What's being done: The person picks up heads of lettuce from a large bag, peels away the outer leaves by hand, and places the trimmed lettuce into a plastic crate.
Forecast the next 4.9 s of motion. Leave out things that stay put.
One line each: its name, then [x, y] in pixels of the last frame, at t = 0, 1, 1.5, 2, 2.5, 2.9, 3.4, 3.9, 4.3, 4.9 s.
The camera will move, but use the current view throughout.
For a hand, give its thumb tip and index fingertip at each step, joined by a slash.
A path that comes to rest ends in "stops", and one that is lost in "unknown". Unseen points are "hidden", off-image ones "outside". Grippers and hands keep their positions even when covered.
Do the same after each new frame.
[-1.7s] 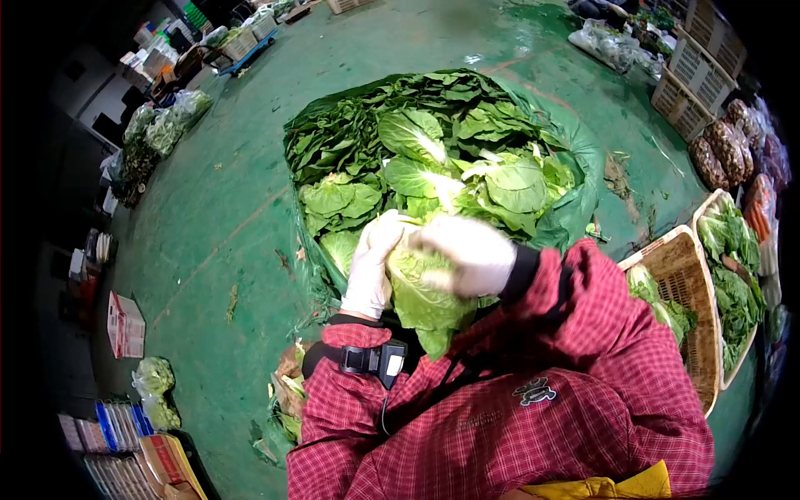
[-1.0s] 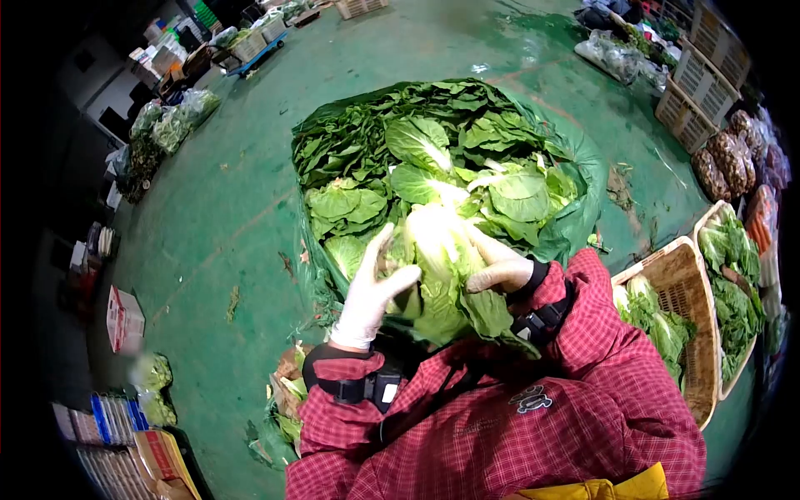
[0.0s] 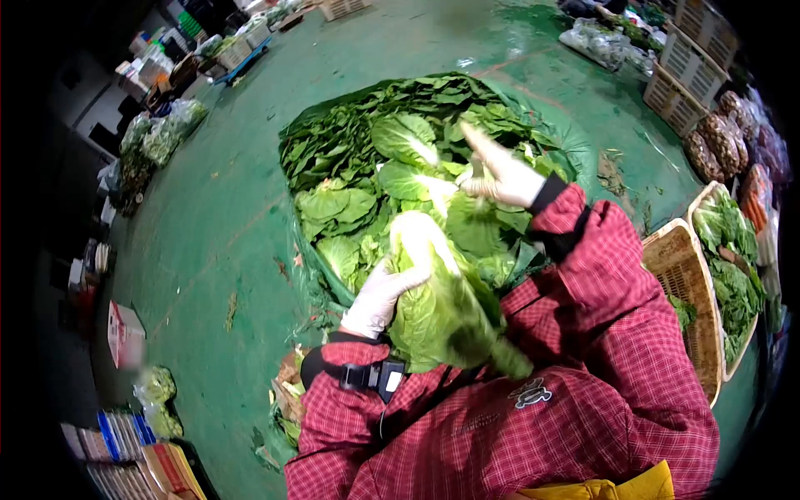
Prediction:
large lettuce head: [435, 297] [544, 322] [716, 352] [641, 397] hidden hidden hidden hidden hidden hidden
slender pale lettuce head: hidden hidden hidden hidden hidden hidden [345, 227] [386, 243] [406, 261] [434, 277]
pale green lettuce head: hidden hidden hidden hidden hidden hidden [402, 197] [491, 191] stops
left hand: [420, 271]/[424, 244] [512, 287]/[510, 255] [615, 223]/[603, 238] [386, 243]/[393, 247] [367, 296]/[361, 283] [386, 304]/[390, 288] [342, 241]/[337, 223] [355, 236]/[363, 221] [365, 242]/[387, 225] [381, 245]/[397, 227]
right hand: [462, 189]/[458, 129] [557, 304]/[561, 275] [694, 347]/[713, 340] [674, 384]/[683, 372] [476, 266]/[457, 248] [413, 294]/[392, 281] [425, 199]/[412, 154] [493, 193]/[499, 151] [428, 265]/[406, 207] [430, 238]/[411, 204]

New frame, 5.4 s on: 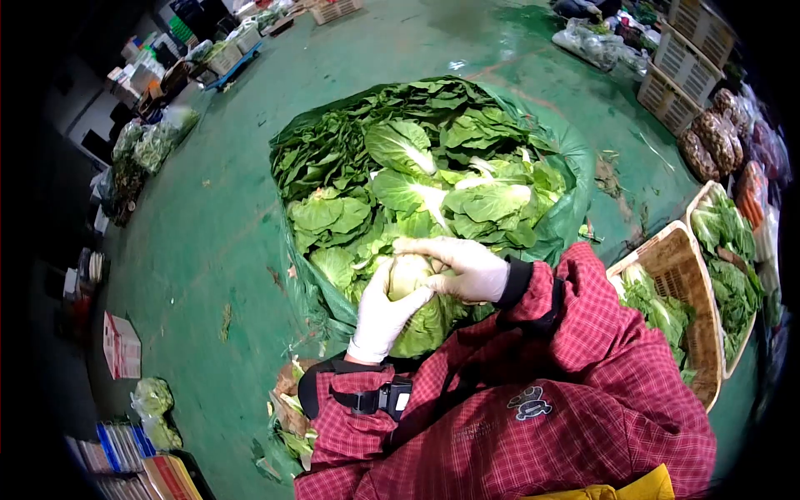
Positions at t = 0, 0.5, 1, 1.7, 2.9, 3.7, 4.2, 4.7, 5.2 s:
slender pale lettuce head: [416, 297] [415, 357] [415, 344] [463, 333] [481, 334] [721, 288] [662, 318] hidden hidden
pale green lettuce head: [489, 201] [489, 201] [467, 195] [473, 247] [470, 301] [734, 288] [672, 317] hidden hidden
left hand: [429, 291]/[409, 259] [377, 357]/[398, 307] [397, 336]/[393, 290] [460, 328]/[468, 310] [500, 322]/[452, 240] [565, 254]/[520, 191] [433, 272]/[415, 249] [344, 275]/[334, 263] [340, 296]/[299, 293]
right hand: [429, 283]/[402, 242] [432, 216]/[417, 175] [502, 204]/[502, 176] [510, 225]/[486, 168] [485, 334]/[480, 253] [708, 303]/[742, 293] [643, 301]/[656, 285] [657, 234]/[662, 204] [395, 336]/[377, 316]

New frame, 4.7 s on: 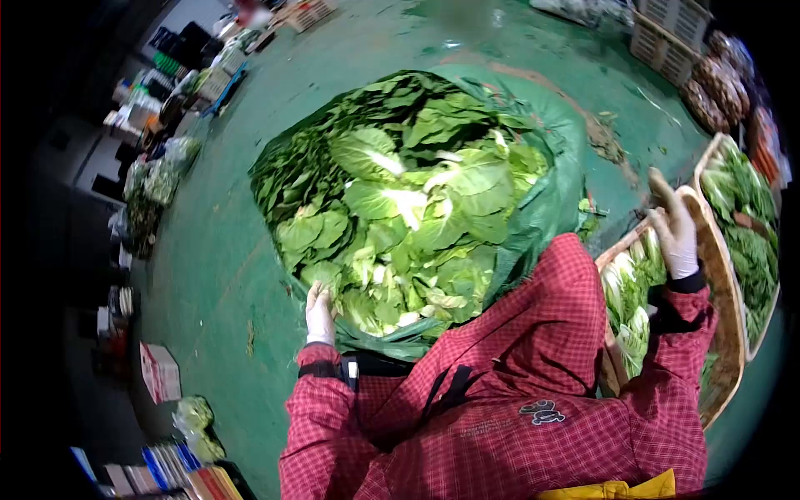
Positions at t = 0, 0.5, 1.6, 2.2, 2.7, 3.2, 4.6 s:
plump lettuce head: hidden hidden [341, 245] [380, 308] [456, 252] [455, 244] [430, 309]
left hand: [325, 293]/[318, 281] [331, 310]/[298, 310] [317, 305]/[279, 285] [372, 307]/[388, 299] [380, 319]/[340, 297] [388, 331]/[360, 286] [364, 254]/[374, 244]
right hand: [650, 218]/[654, 181] [379, 346]/[363, 327] [389, 245]/[369, 254] [430, 310]/[383, 285] [460, 285]/[457, 256] [468, 271]/[463, 242] [429, 303]/[415, 294]

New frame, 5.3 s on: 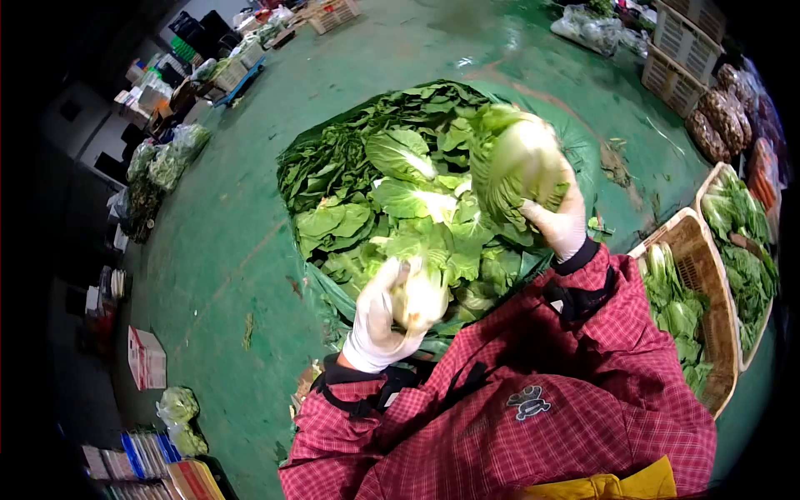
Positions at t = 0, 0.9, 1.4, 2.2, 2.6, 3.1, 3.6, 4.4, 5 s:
plump lettuce head: [519, 169] [478, 256] [495, 272] [506, 305] [634, 260] [668, 299] hidden hidden hidden
small lettuce head: [419, 278] [457, 302] [463, 291] [486, 330] [621, 292] [651, 308] hidden hidden hidden
left hand: [440, 316]/[388, 281] [480, 303]/[425, 242] [446, 277]/[418, 227] [462, 280]/[472, 263] [362, 222]/[350, 191] [377, 294]/[359, 270] [392, 294]/[386, 284] [393, 342]/[391, 341] [395, 333]/[392, 331]
right hand: [513, 206]/[543, 145] [493, 309]/[472, 236] [491, 283]/[488, 225] [509, 325]/[503, 259] [637, 308]/[646, 247] [634, 303]/[652, 277] [651, 235]/[655, 207] [418, 324]/[385, 308] [411, 313]/[399, 293]

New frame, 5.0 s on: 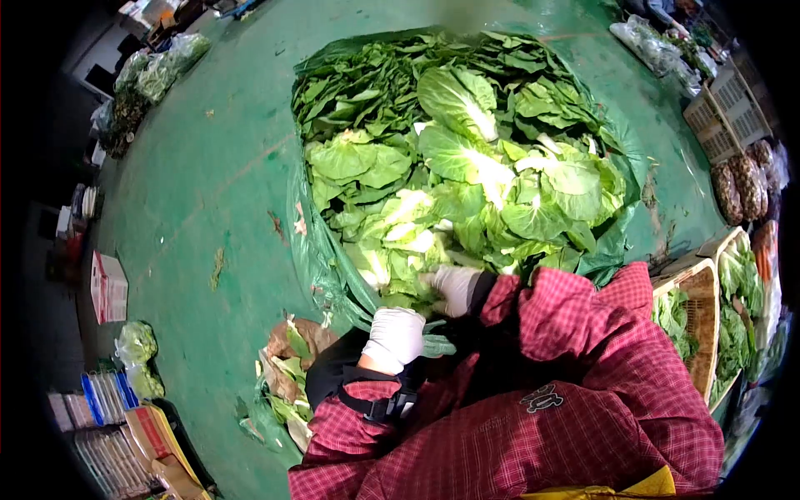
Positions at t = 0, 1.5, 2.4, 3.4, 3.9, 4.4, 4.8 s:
light green lettuce head: hidden [454, 242] [491, 250] [508, 294] [506, 283] [552, 358] [554, 339]
broad outer lettuce leaf: hidden hidden [480, 220] [530, 279] hidden hidden hidden
left hand: [420, 330]/[414, 326] [474, 319]/[475, 279] [524, 317]/[499, 272] [523, 331]/[498, 286] [521, 360]/[503, 351] [517, 371]/[522, 302] [537, 335]/[527, 252]
right hand: [442, 305]/[427, 277] [497, 185]/[503, 151] [531, 315]/[523, 256] [565, 230]/[554, 233] [628, 324]/[640, 317] [571, 328]/[554, 314] [595, 335]/[588, 221]

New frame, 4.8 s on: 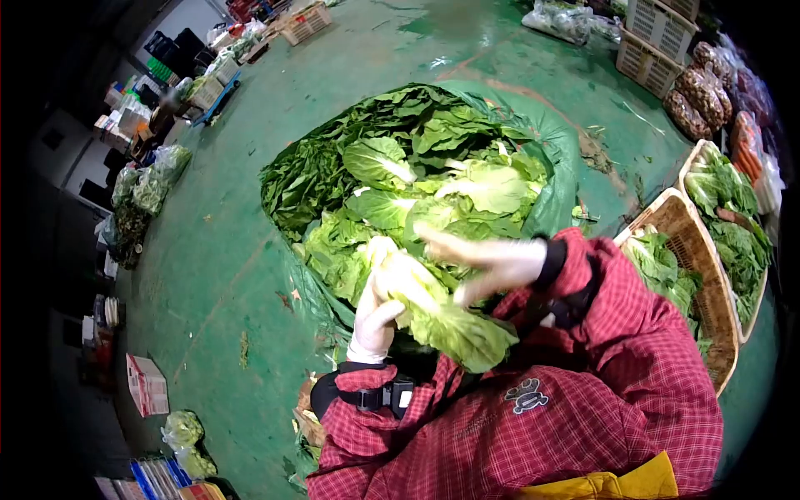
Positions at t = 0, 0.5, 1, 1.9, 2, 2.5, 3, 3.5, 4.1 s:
light green lettuce head: [438, 310] [487, 228] [499, 294] [631, 286] [631, 280] hidden hidden hidden hidden
leafy lettuce head: [384, 271] [384, 271] [384, 271] [384, 271] [384, 271] [387, 270] [414, 341] [406, 362] [471, 326]
left hand: [403, 306]/[399, 255] [443, 284]/[396, 195] [481, 281]/[445, 223] [369, 292]/[357, 275] [345, 290]/[334, 277] [394, 268]/[358, 249] [402, 352]/[377, 271] [379, 384]/[358, 281] [412, 335]/[380, 257]
right hand: [452, 295]/[424, 216] [485, 251]/[483, 185] [498, 325]/[527, 207] [617, 294]/[632, 263] [631, 284]/[641, 256] [570, 228]/[558, 190] [423, 287]/[370, 277] [413, 250]/[372, 198] [509, 323]/[456, 270]

